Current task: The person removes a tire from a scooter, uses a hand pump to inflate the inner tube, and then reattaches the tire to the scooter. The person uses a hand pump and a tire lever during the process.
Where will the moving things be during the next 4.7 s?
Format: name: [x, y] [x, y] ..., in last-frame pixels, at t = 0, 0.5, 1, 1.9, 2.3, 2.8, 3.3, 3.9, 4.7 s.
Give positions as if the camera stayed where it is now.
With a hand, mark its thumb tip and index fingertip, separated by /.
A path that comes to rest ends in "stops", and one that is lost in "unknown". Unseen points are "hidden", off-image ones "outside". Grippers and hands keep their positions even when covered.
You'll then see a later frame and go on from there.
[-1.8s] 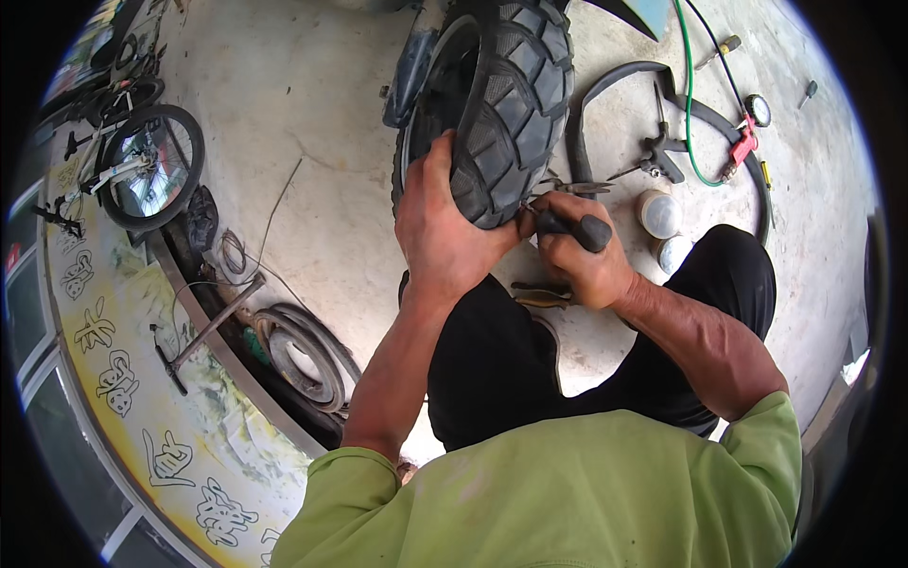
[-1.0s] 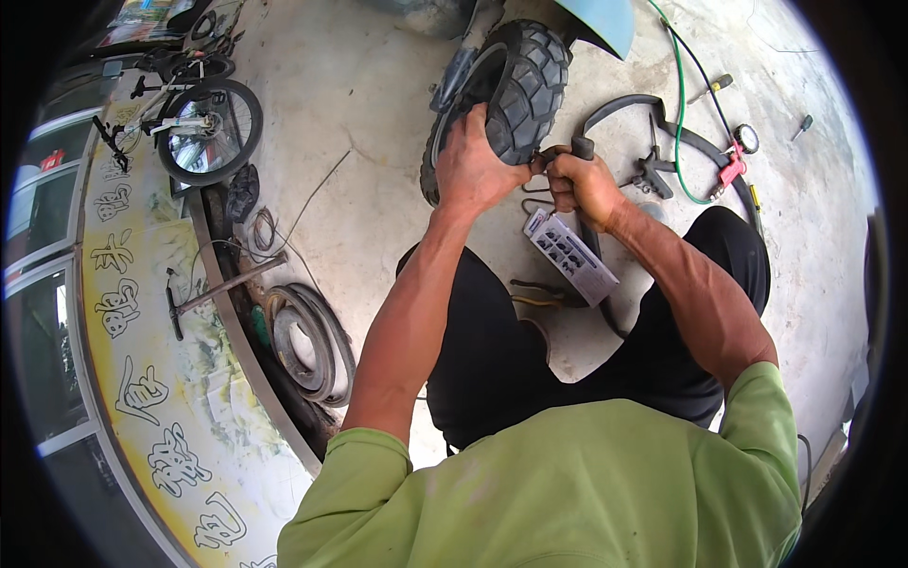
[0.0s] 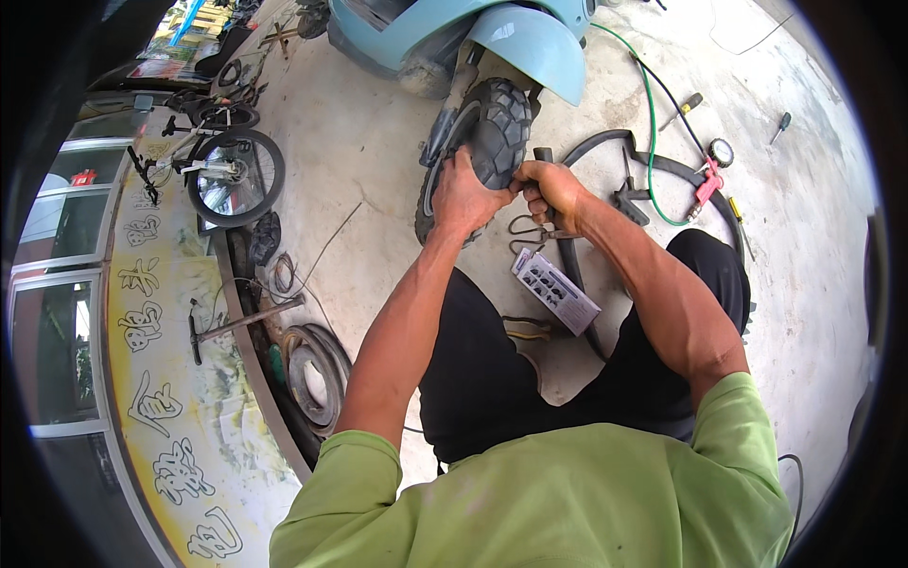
black T-handle tire plug tool: [541, 165] [520, 165] [521, 170] [545, 171] [555, 177] [524, 192] [534, 189] [534, 203] [544, 185]
scooter wheel with knobby black tire: [480, 145] [480, 150] [470, 170] [474, 167] [493, 164] [486, 163] [486, 163] [489, 166] [481, 166]
left hand: [512, 192]/[463, 149] [492, 188]/[453, 150] [505, 175]/[464, 141] [411, 150]/[403, 155] [430, 138]/[439, 146] [423, 139]/[435, 143] [425, 137]/[436, 143] [458, 143]/[436, 137] [445, 149]/[434, 144]
right hand: [518, 174]/[520, 187] [498, 168]/[503, 182] [488, 132]/[502, 159] [515, 163]/[519, 178] [537, 165]/[527, 175] [502, 189]/[498, 188] [509, 186]/[505, 183] [507, 208]/[507, 193] [525, 176]/[505, 175]

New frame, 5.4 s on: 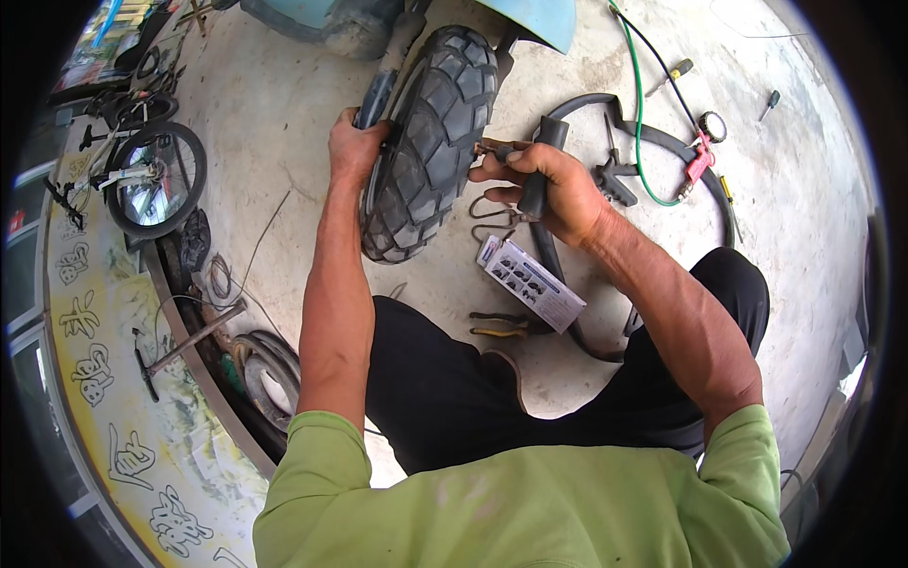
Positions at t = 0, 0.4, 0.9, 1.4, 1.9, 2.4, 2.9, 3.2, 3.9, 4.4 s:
black T-handle tire plug tool: [539, 165] [529, 118] [499, 119] [499, 124] [499, 136] [468, 156] [457, 213] [478, 226] [492, 255] [514, 263]
scooter wheel with knobby black tire: [430, 145] [413, 141] [369, 144] [368, 144] [371, 146] [377, 139] [401, 143] [409, 142] [419, 145] [426, 143]
left hand: [385, 123]/[368, 119] [372, 115]/[360, 114] [352, 119]/[344, 117] [357, 123]/[347, 119] [363, 123]/[351, 119] [368, 117]/[351, 113] [374, 106]/[349, 109] [384, 103]/[355, 109] [383, 103]/[359, 110] [386, 103]/[365, 109]
right hand: [513, 154]/[479, 154] [511, 107]/[488, 117] [498, 90]/[492, 104] [499, 91]/[495, 104] [511, 123]/[492, 145] [475, 176]/[485, 198] [457, 229]/[454, 232] [464, 232]/[456, 232] [475, 268]/[464, 261] [482, 274]/[471, 267]

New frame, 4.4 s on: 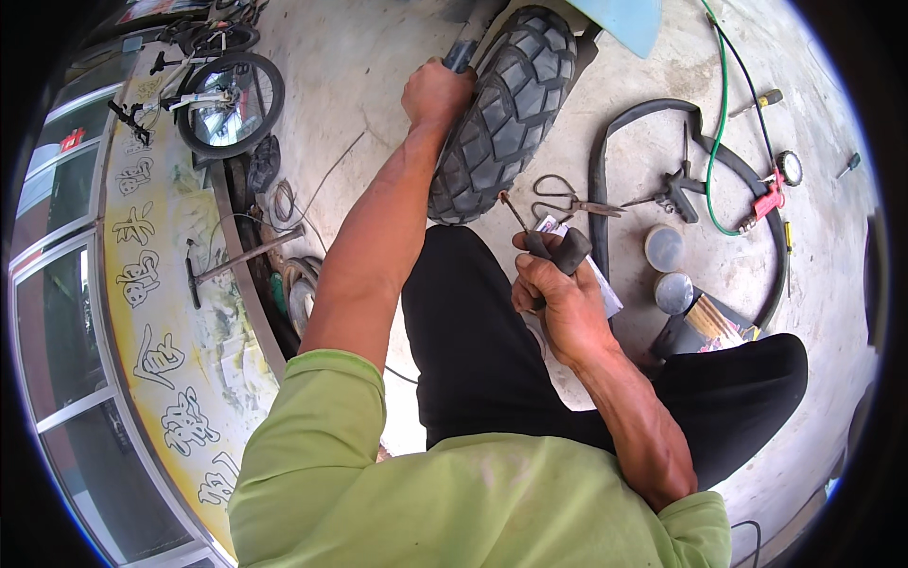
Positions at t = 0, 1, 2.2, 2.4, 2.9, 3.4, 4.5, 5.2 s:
black T-handle tire plug tool: [559, 253] [774, 341] [757, 290] stops
scooter wheel with knobby black tire: [501, 116] [480, 113] [506, 131] [509, 131] [513, 130] [517, 131] [508, 125] [508, 125]
red tire inflator with gauge and hose: [769, 199] [769, 199] [769, 199] [769, 199] [769, 199] [769, 199] [767, 207] [717, 213]
left hand: [466, 72]/[445, 73] [464, 75]/[436, 73] [411, 109]/[396, 99] [440, 202]/[432, 196] [435, 264]/[430, 266] [455, 318]/[454, 320] [402, 283]/[399, 283] [418, 268]/[417, 264]
right hand: [520, 259]/[513, 249] [757, 355]/[781, 307] [570, 144]/[577, 145] [556, 135]/[569, 139] [573, 127]/[571, 131] [579, 135]/[572, 141] [710, 211]/[723, 196] [647, 221]/[656, 225]

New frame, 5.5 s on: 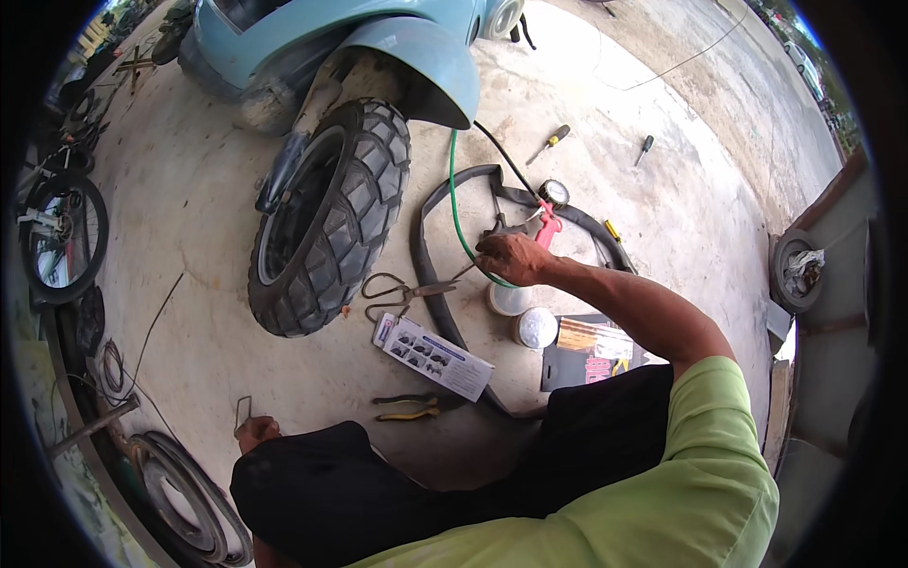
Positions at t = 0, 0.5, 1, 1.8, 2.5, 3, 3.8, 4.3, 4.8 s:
scooter wheel with knobby black tire: [329, 216] [329, 216] [316, 224] [253, 268] stops
red tire inflator with gauge and hose: [548, 226] [544, 232] [566, 236] [478, 306] [233, 339] [215, 428] [237, 442] [230, 445] [212, 430]
left hand: [274, 422]/[268, 420] [255, 404]/[245, 388] [305, 334]/[265, 299] [211, 322]/[192, 308] [172, 292]/[210, 292] [179, 237]/[211, 263] [151, 253]/[190, 288] [183, 260]/[226, 253] [250, 286]/[234, 244]
right hand: [478, 262]/[482, 252] [520, 198]/[521, 170] [564, 159]/[570, 179] [480, 225]/[512, 219] [308, 387]/[289, 367] [280, 412]/[242, 385] [238, 303]/[269, 279] [242, 286]/[260, 258] [245, 278]/[256, 245]

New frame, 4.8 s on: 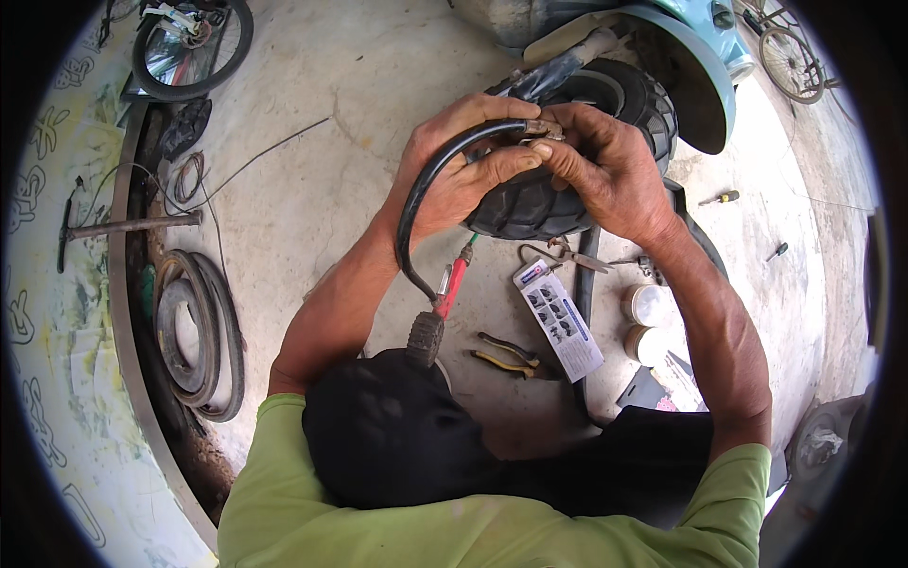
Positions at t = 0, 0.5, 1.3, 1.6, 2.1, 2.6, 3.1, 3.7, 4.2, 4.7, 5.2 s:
scooter wheel with knobby black tire: [579, 135] [579, 135] [551, 156] [554, 157] [556, 158] [554, 157] [551, 157] [546, 156] [548, 158] [559, 153] [559, 153]
red tire inflator with gauge and hose: [448, 291] [457, 287] [442, 273] [445, 270] [441, 260] [435, 250] [440, 250] [442, 253] [453, 263] [452, 264] [460, 267]
left hand: [533, 162]/[528, 112] [551, 151]/[544, 115] [504, 128]/[495, 134] [509, 133]/[501, 136] [504, 137]/[502, 137] [521, 145]/[512, 141] [534, 143]/[516, 146] [536, 134]/[520, 146] [531, 128]/[521, 153] [543, 124]/[538, 150] [544, 122]/[537, 147]
right hand: [533, 151]/[537, 129] [553, 137]/[545, 115] [613, 106]/[608, 86] [616, 105]/[613, 83] [623, 105]/[617, 85] [622, 105]/[616, 84] [629, 103]/[622, 81] [628, 103]/[622, 83] [631, 103]/[625, 82] [723, 188]/[711, 170] [596, 189]/[557, 167]

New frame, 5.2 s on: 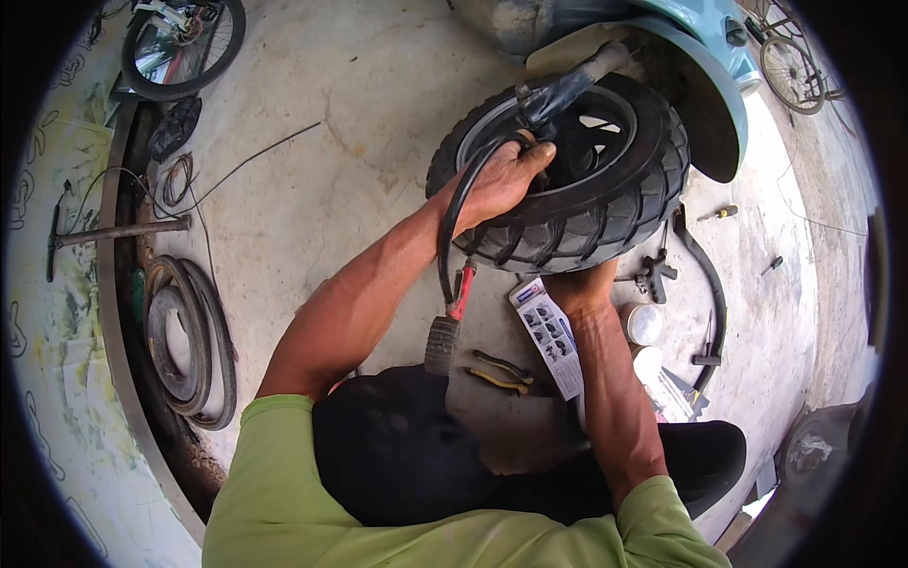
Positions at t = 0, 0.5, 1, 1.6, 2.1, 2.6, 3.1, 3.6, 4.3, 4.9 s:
red tire inflator with gauge and hose: [460, 294] [474, 297] [471, 297] [471, 298] [478, 307] [479, 309] [487, 309] [531, 302] [552, 310] [569, 311]
left hand: [553, 145]/[543, 168] [548, 146]/[535, 165] [548, 150]/[528, 163] [548, 151]/[531, 166] [543, 149]/[525, 167] [536, 148]/[524, 165] [547, 146]/[538, 182] [558, 147]/[543, 177] [558, 161]/[543, 162] [532, 176]/[544, 154]
right hand: [602, 214]/[563, 190] [615, 209]/[575, 186] [602, 205]/[569, 187] [480, 260]/[462, 281] [459, 266]/[468, 281] [462, 269]/[465, 279] [469, 267]/[475, 281] [508, 257]/[504, 252] [532, 259]/[531, 254] [545, 277]/[542, 272]

